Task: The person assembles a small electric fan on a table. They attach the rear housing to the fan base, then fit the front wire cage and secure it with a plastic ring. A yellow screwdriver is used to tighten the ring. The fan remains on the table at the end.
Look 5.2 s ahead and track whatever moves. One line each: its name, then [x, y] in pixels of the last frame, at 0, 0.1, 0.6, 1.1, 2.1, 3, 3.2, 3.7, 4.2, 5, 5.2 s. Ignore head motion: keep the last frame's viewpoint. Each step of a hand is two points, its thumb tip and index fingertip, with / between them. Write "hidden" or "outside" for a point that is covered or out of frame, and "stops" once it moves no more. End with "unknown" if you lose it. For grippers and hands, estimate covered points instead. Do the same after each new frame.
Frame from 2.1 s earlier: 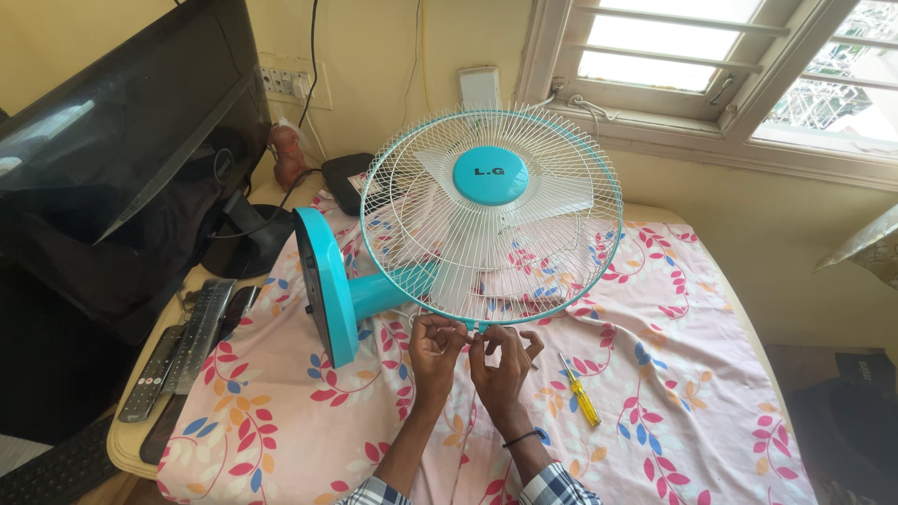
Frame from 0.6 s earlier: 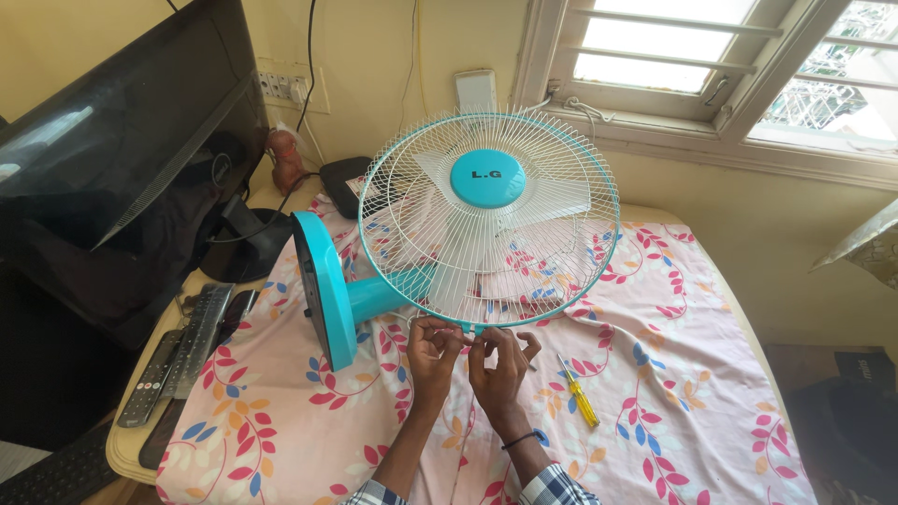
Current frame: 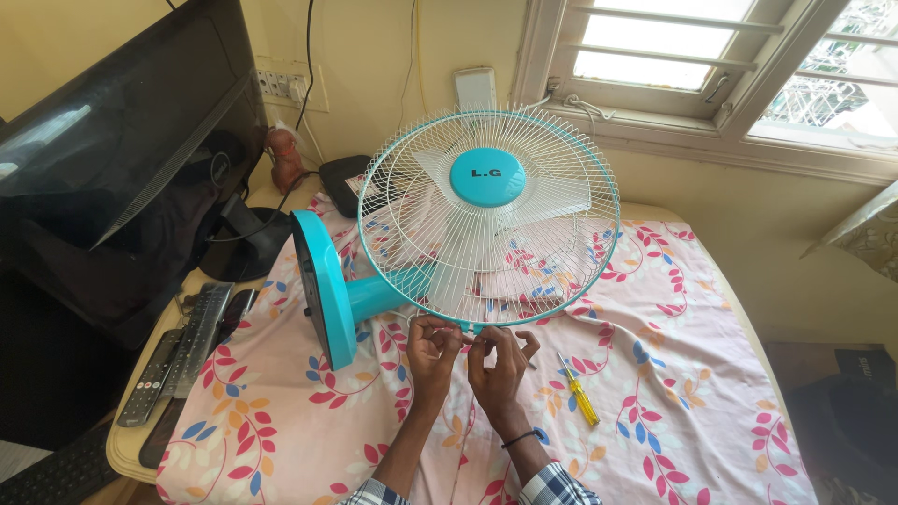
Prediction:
left hand: [458, 332]/[445, 325] [458, 334]/[445, 325] [458, 335]/[445, 325] [461, 332]/[445, 324] [458, 332]/[459, 331] [454, 332]/[457, 327] [454, 332]/[456, 328] [454, 331]/[456, 329] [462, 333]/[465, 335] stops

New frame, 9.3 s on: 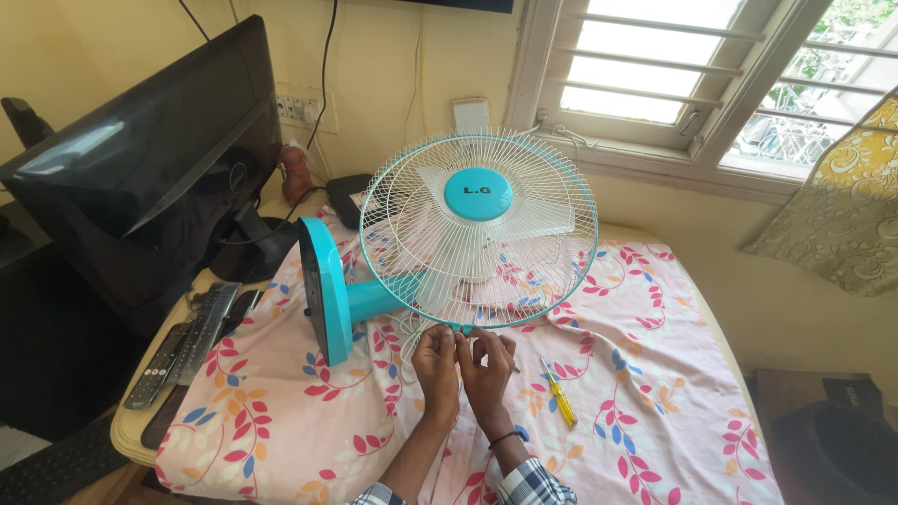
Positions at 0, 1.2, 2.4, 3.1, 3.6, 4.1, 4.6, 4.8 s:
yellow screwdriver: [558, 394] [553, 388] [478, 353] [474, 353] [468, 342] [470, 352] stops
left hand: [447, 333]/[451, 331] [424, 317]/[431, 320] [421, 316]/[428, 320] [420, 316]/[428, 321] stops
right hand: [461, 336]/[470, 332] [548, 398]/[563, 387] [482, 354]/[476, 340] [469, 356]/[470, 341] [469, 350]/[466, 339] [463, 350]/[467, 355] [467, 352]/[471, 340] [467, 352]/[471, 343]

